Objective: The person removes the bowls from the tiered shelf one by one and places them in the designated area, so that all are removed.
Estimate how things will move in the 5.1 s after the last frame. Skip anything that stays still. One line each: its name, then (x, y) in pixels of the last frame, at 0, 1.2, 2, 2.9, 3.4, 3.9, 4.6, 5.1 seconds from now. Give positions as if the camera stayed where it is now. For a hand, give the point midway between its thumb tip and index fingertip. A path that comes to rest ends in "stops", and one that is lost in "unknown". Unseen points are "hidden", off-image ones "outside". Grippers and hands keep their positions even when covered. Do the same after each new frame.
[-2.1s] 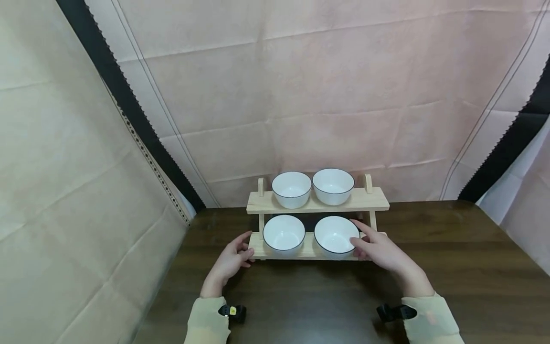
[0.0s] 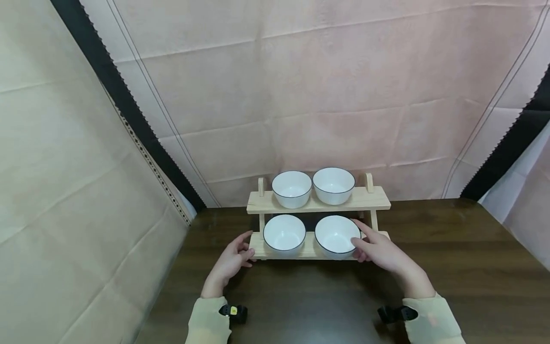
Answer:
white bowl with dark rim: (338, 237) (337, 236) (339, 237) (341, 258) (318, 283) (279, 285) (260, 283) (259, 282)
right hand: (349, 231) (349, 230) (353, 230) (351, 244) (323, 264) (289, 270) (273, 271) (272, 272)

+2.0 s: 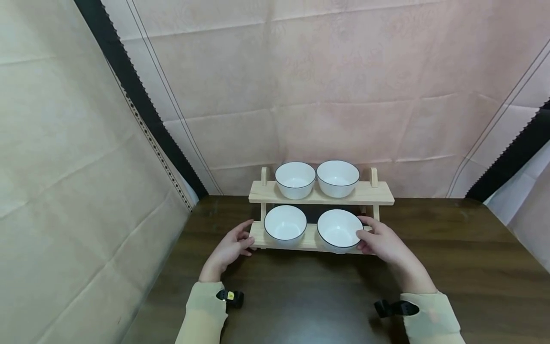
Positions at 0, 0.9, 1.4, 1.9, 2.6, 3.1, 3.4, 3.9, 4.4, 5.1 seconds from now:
white bowl with dark rim: (339, 230) (341, 252) (317, 275) (278, 275) (258, 272) stops
right hand: (354, 225) (351, 238) (323, 256) (288, 261) (272, 261) stops

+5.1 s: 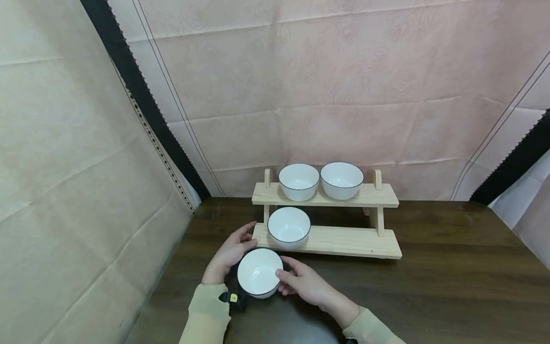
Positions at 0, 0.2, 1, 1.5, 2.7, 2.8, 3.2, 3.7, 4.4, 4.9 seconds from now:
right hand: (276, 264) (276, 263) (276, 262) (286, 256) (307, 219) (305, 218) (304, 219) stops

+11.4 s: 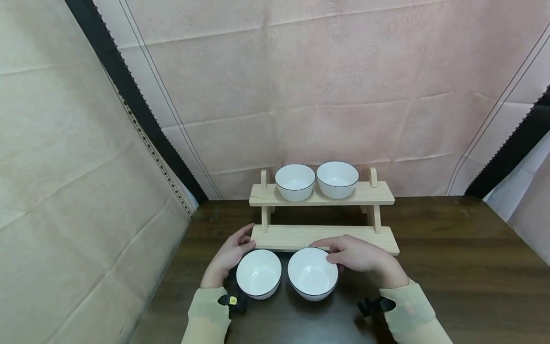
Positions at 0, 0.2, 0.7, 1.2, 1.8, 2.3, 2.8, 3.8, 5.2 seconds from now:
left hand: (253, 232) (253, 232) (253, 232) (253, 232) (252, 232) (252, 231) (252, 232) (252, 232) (239, 205)
right hand: (316, 252) (314, 255) (311, 257) (309, 256) (307, 254) (308, 255) (311, 255) (315, 255) (343, 212)

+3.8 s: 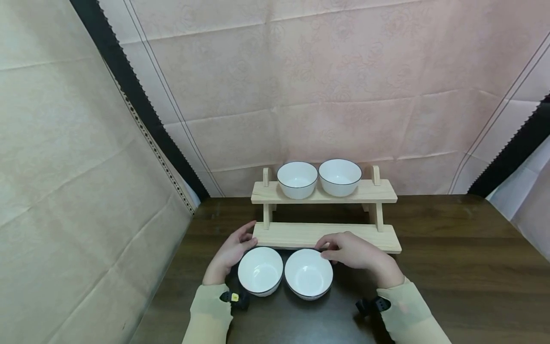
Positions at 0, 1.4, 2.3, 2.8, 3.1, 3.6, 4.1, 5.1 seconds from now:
left hand: (254, 230) (241, 203) (255, 188) stops
right hand: (317, 253) (346, 210) (353, 169) stops

